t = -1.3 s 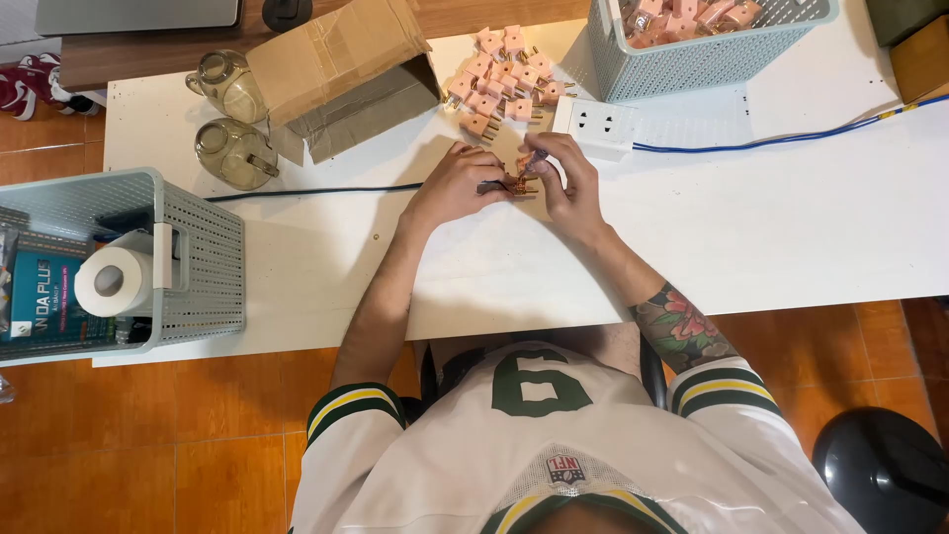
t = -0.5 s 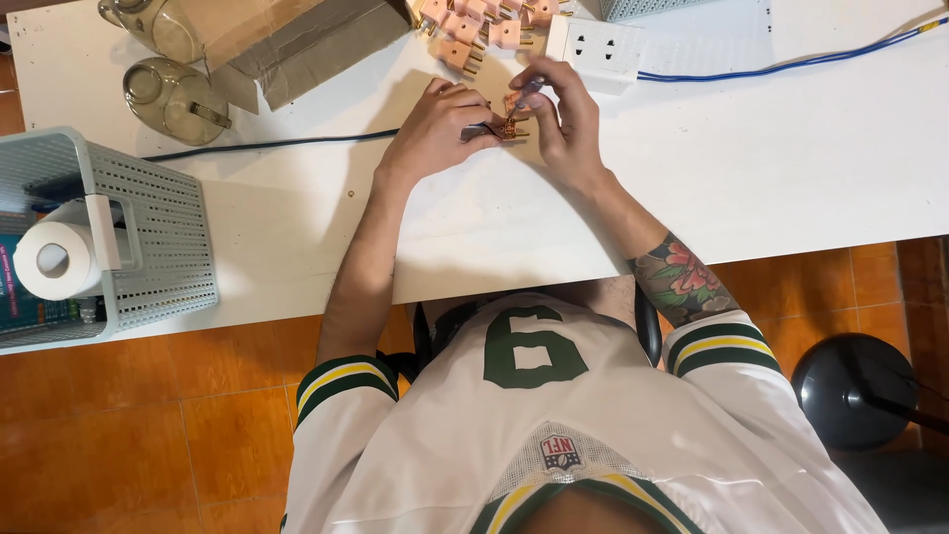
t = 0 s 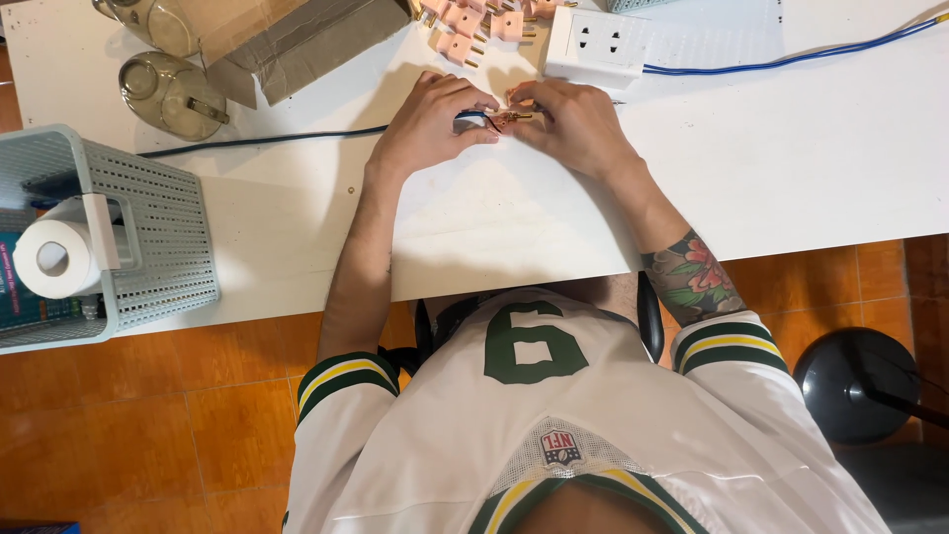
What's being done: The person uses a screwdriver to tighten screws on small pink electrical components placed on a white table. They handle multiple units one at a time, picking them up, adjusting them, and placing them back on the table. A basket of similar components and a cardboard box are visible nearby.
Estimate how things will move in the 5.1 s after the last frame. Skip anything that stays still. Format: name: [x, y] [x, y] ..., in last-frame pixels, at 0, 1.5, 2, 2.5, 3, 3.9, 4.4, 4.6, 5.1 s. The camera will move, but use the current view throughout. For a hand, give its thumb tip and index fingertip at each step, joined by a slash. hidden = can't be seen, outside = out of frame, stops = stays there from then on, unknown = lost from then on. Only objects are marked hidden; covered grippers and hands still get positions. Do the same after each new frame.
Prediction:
small clear-handled screwdriver: [537, 108] [545, 111] [566, 83] [546, 96] [540, 98] [522, 96] [516, 108] stops
right hand: [507, 127]/[516, 96] [518, 139]/[524, 104] [553, 85]/[553, 38] [547, 96]/[539, 75] [528, 104]/[538, 84] [517, 105]/[518, 73] [508, 114]/[505, 86] [509, 109]/[510, 82] [531, 102]/[512, 75]

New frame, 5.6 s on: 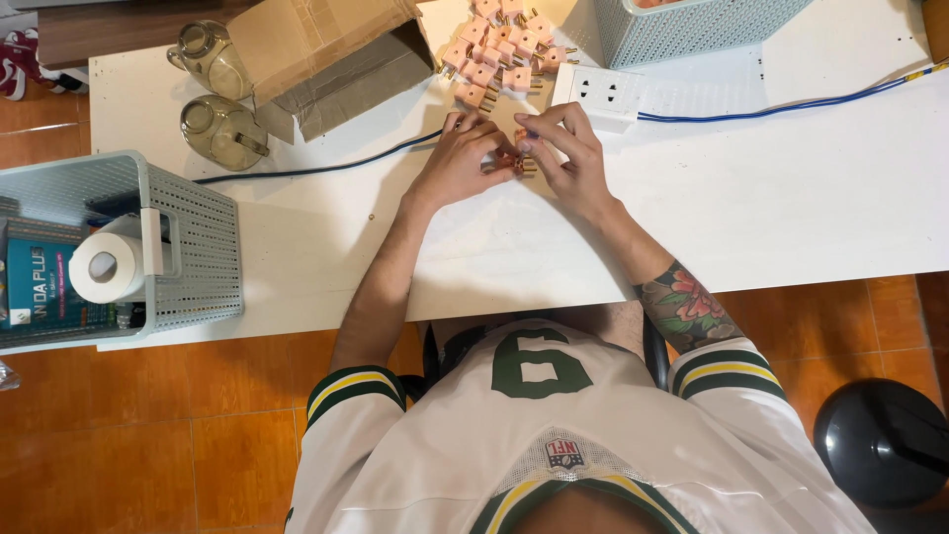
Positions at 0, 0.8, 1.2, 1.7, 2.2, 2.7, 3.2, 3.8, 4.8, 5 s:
small clear-handled screwdriver: [529, 138] [536, 136] [573, 105] [540, 115] [533, 119] [532, 117] [531, 119] hidden [526, 112] [527, 113]
pink plug cover: [520, 138] [520, 138] [520, 138] [528, 135] [530, 139] [524, 137] [523, 139] [517, 140] [513, 164] [513, 164]
left hand: [520, 175]/[506, 159] [523, 173]/[512, 154] [516, 180]/[505, 151] [507, 147]/[524, 128] [516, 148]/[519, 145] [516, 152]/[516, 145] [520, 160]/[519, 142] [512, 134]/[516, 110] [488, 117]/[498, 116] [488, 119]/[498, 117]
right hand: [526, 140]/[519, 115] [523, 140]/[525, 122] [575, 102]/[593, 94] [561, 123]/[551, 117] [552, 133]/[549, 128] [531, 154]/[536, 146] [531, 147]/[537, 144] [518, 156]/[528, 122] [510, 182]/[527, 150] [509, 180]/[526, 151]

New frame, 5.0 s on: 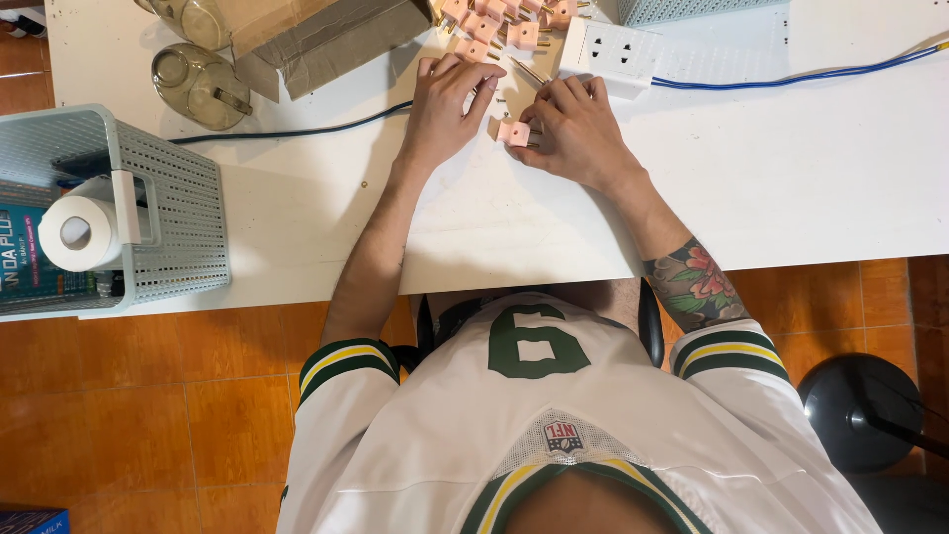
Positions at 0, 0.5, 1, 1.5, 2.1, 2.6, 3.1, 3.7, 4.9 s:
small clear-handled screwdriver: [532, 76] [534, 79] [546, 88] [558, 98] [528, 76] [530, 78] [529, 77] [558, 98] [529, 69]
pink plug body with brass pins: [513, 135] [515, 130] [526, 110] [522, 92] [477, 45] [499, 65] [520, 107] [526, 97] [475, 43]
pink plug cover: [516, 132] [517, 125] [526, 105] [522, 87] [476, 42] [497, 62] [520, 103] [526, 92] [475, 40]
left hand: [490, 81]/[501, 79] [501, 86]/[510, 64] [521, 111]/[524, 71] [520, 100]/[523, 72] [468, 49]/[468, 18] [492, 71]/[492, 44] [524, 107]/[529, 81] [518, 98]/[526, 73] [464, 50]/[467, 22]
right hand: [510, 149]/[530, 118] [508, 142]/[528, 115] [521, 123]/[538, 86] [530, 100]/[541, 83] [503, 111]/[505, 111] [516, 119]/[516, 116] [529, 94]/[534, 94] [527, 96]/[546, 65] [498, 102]/[504, 105]

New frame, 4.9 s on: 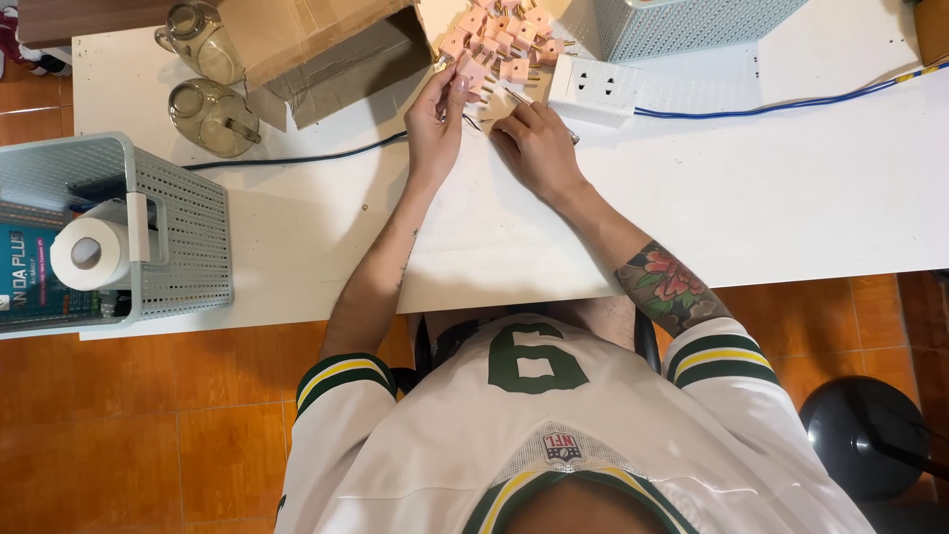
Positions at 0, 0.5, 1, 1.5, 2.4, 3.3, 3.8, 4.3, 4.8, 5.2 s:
small clear-handled screwdriver: [522, 99] hidden hidden hidden hidden [531, 111] [527, 108] [535, 117] stops
pink plug body with brass pins: [472, 76] [495, 94] [508, 113] [512, 114] [515, 111] [471, 76] [469, 76] [480, 80] [488, 86] [488, 86]
pink plug cover: [472, 73] [493, 91] [505, 112] [509, 112] [514, 110] [470, 73] [468, 72] [481, 77] [489, 84] [490, 84]
left hand: [462, 82]/[464, 58] [490, 96]/[498, 91] [505, 113]/[515, 107] [507, 115]/[512, 111] [514, 115]/[515, 110] [461, 81]/[464, 80] [456, 80]/[461, 78] [471, 85]/[475, 78] [478, 89]/[482, 83] [475, 89]/[482, 82]
right hand: [494, 130]/[499, 132] [516, 114]/[515, 110] [520, 113]/[517, 108] [522, 113]/[520, 106] [523, 112]/[533, 100] [537, 132]/[545, 116] [537, 122]/[542, 117] stops

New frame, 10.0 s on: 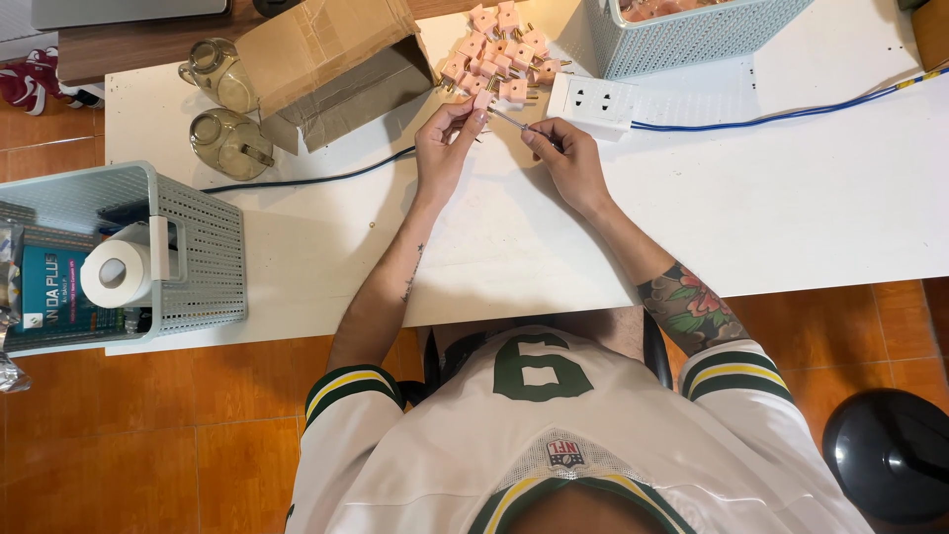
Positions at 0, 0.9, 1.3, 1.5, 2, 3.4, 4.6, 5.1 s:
left hand: [480, 114]/[480, 106] [466, 104]/[470, 98] [465, 102]/[473, 103] [467, 103]/[476, 104] [476, 110]/[476, 105] [482, 118]/[479, 109] [487, 127]/[478, 132] [470, 123]/[468, 118]
right hand: [526, 133]/[527, 141] [530, 128]/[521, 134] [526, 138]/[526, 116] [526, 138]/[526, 120] [526, 139]/[523, 134] [529, 128]/[514, 142] [529, 134]/[521, 133] [517, 148]/[515, 147]

